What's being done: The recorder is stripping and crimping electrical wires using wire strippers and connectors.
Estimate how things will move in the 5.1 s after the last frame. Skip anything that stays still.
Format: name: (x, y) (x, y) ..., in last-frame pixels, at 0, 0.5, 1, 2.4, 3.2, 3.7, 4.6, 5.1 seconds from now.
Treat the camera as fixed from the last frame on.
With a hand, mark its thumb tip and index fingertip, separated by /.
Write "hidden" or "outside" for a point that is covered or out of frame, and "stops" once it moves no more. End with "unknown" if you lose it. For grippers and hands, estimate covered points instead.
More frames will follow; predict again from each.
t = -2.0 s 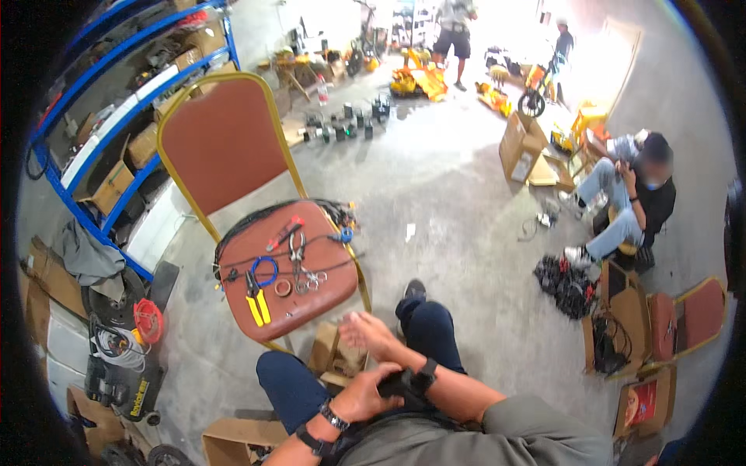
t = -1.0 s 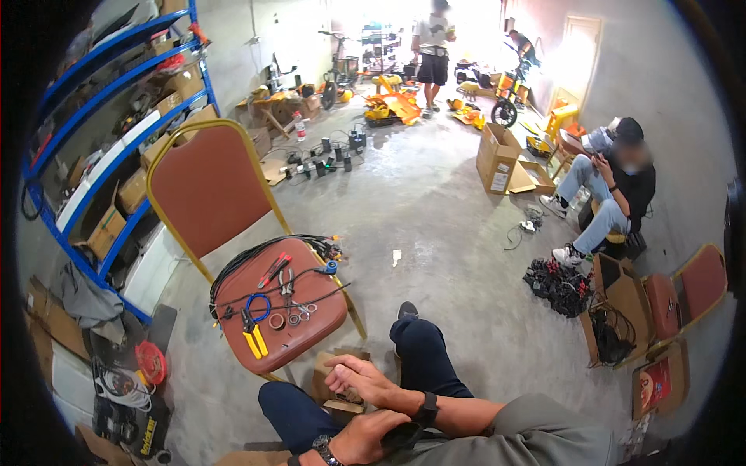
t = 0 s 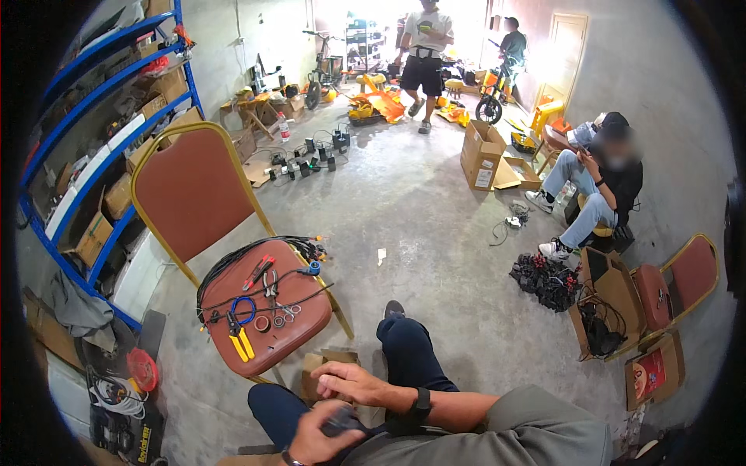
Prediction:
black phone-like device: (342, 423) (261, 360) (249, 368) (279, 381) (281, 391) (290, 385) (336, 400) (334, 398)
left hand: (354, 432)/(347, 405) (289, 358)/(265, 346) (274, 362)/(255, 356) (303, 376)/(286, 369) (309, 388)/(291, 379) (319, 387)/(299, 372) (322, 413)/(325, 387) (319, 410)/(322, 385)
right hand: (321, 380)/(311, 379) (318, 445)/(311, 437) (320, 451)/(302, 444) outside/(328, 459) outside outside/(327, 464) (345, 396)/(334, 383) (347, 409)/(327, 383)

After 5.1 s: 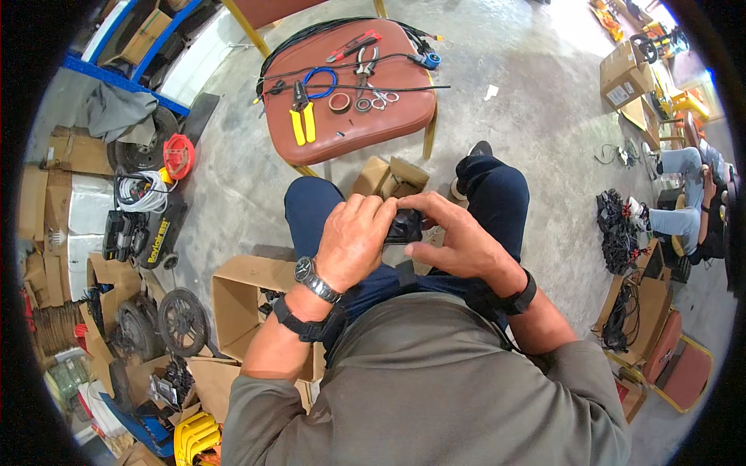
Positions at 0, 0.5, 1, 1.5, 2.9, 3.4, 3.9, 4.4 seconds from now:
black phone-like device: (400, 226) (406, 229) (420, 214) (414, 226) (411, 223) (414, 223) (420, 221) (378, 126)
left hand: (371, 234)/(391, 203) (371, 243)/(395, 201) (344, 228)/(336, 189) (389, 247)/(382, 204) (376, 231)/(381, 206) (381, 234)/(386, 207) (388, 232)/(394, 208) (344, 159)/(344, 137)
right hand: (412, 248)/(404, 204) (420, 255)/(416, 211) (438, 242)/(434, 198) (424, 253)/(413, 212) (432, 231)/(423, 219) (432, 224)/(432, 222) (422, 213)/(420, 206) (432, 162)/(426, 152)

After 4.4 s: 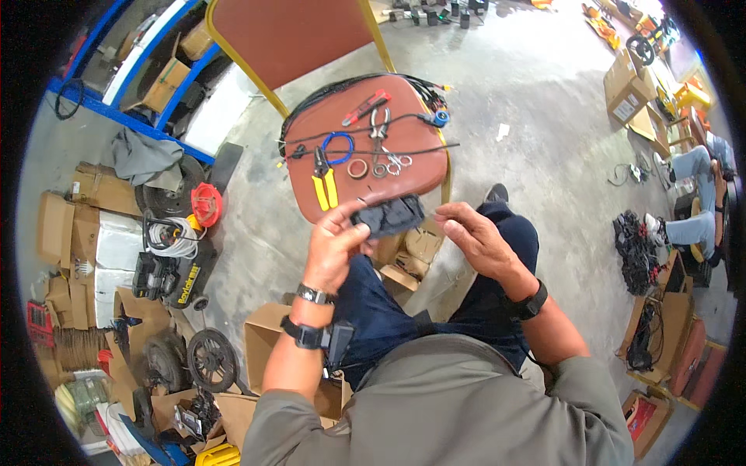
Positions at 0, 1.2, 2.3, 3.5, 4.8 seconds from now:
black phone-like device: (388, 217) (322, 112) stops
left hand: (364, 229)/(363, 205) (315, 126)/(304, 123) (361, 235)/(351, 227) (353, 238)/(345, 231) (361, 233)/(353, 225)
right hand: (444, 227)/(438, 215) (414, 219)/(411, 215) (443, 241)/(446, 241) (443, 290)/(443, 292) (449, 290)/(448, 288)

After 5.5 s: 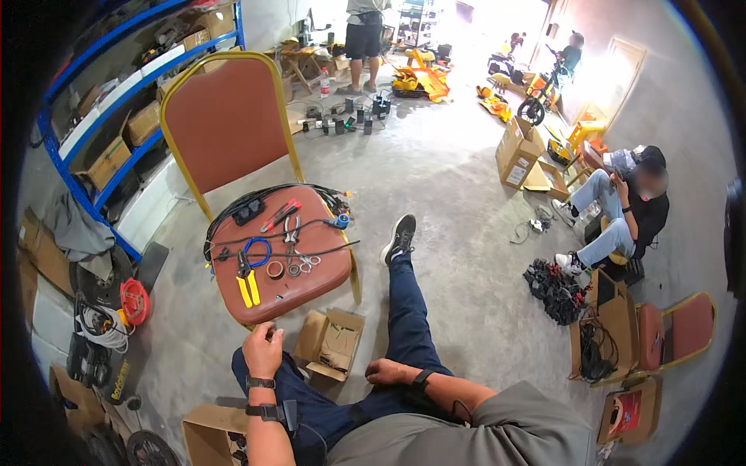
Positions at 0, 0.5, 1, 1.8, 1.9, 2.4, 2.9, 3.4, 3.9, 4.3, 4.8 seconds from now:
black cable with blue connector: (281, 234) (281, 234) (271, 238) (263, 191) (261, 188) (305, 352) (289, 380) (276, 390) (300, 384) (303, 378) (315, 378)
left hand: (280, 332)/(272, 326) (285, 333)/(276, 325) (290, 334)/(280, 329) (286, 332)/(276, 327) (288, 335)/(280, 328) (235, 319)/(249, 312) (201, 344)/(224, 342) (194, 352)/(216, 350) (240, 352)/(266, 348) (225, 345)/(251, 343) (246, 381)/(281, 391)
right hand: (368, 378)/(367, 377) (368, 363)/(367, 362) (339, 236)/(330, 220) (332, 205)/(328, 201) (340, 215)/(335, 212) (366, 353)/(360, 351) (357, 380)/(355, 385) (348, 393)/(357, 397) (349, 385)/(354, 382) (351, 394)/(359, 391) (339, 377)/(346, 375)

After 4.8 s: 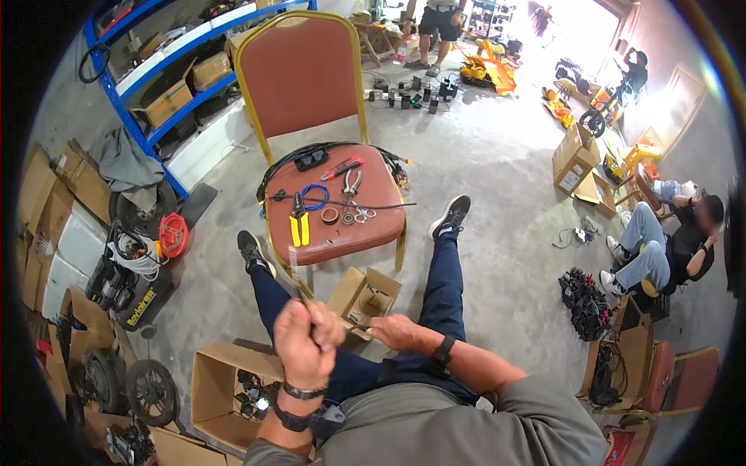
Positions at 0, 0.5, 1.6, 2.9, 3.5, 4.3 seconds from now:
black cable with blue connector: (350, 323) (358, 322) (364, 314) (371, 312) (378, 318) (375, 321)
left hand: (287, 304)/(317, 322) (343, 293)/(358, 303) (366, 302)/(369, 299) (374, 303)/(378, 308) (382, 314)/(380, 317) (380, 308)/(385, 314)
right hand: (368, 333)/(375, 334) (379, 298)/(373, 285) (381, 289)/(375, 279) (393, 293)/(388, 277) (402, 295)/(390, 282) (395, 299)/(388, 272)

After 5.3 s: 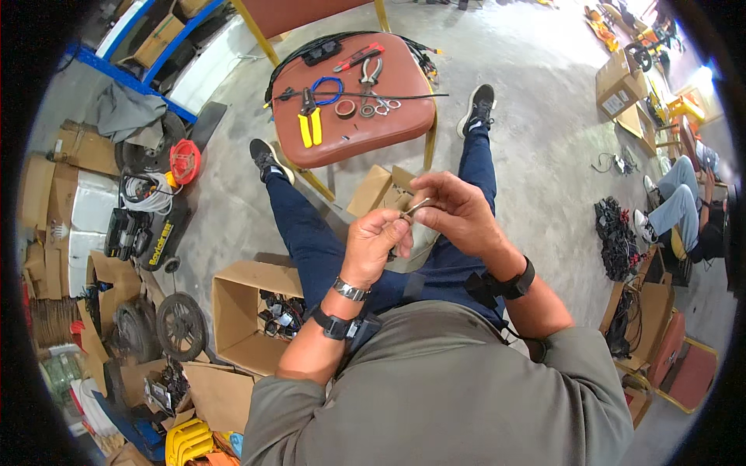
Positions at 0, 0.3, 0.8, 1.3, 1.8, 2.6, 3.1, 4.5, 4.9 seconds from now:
black cable with blue connector: (400, 227) (397, 231) (396, 226) (394, 228) (372, 231) (388, 199) (325, 64) (337, 62) (337, 62)
black cable with black plug: (362, 96) (362, 96) (362, 96) (362, 96) (362, 96) (362, 96) (362, 96) (360, 95) (367, 64)
left hand: (401, 221)/(407, 220) (402, 225)/(408, 220) (400, 217)/(403, 212) (399, 218)/(402, 213) (365, 191)/(375, 190) (267, 203)/(267, 198) (325, 214)/(319, 209) stops
right hand: (419, 211)/(413, 187) (417, 207)/(409, 189) (415, 220)/(412, 196) (409, 227)/(407, 213) (391, 258)/(385, 243) (426, 208)/(422, 208) (408, 73)/(406, 75) (450, 96)/(448, 100) (452, 78)/(447, 84)

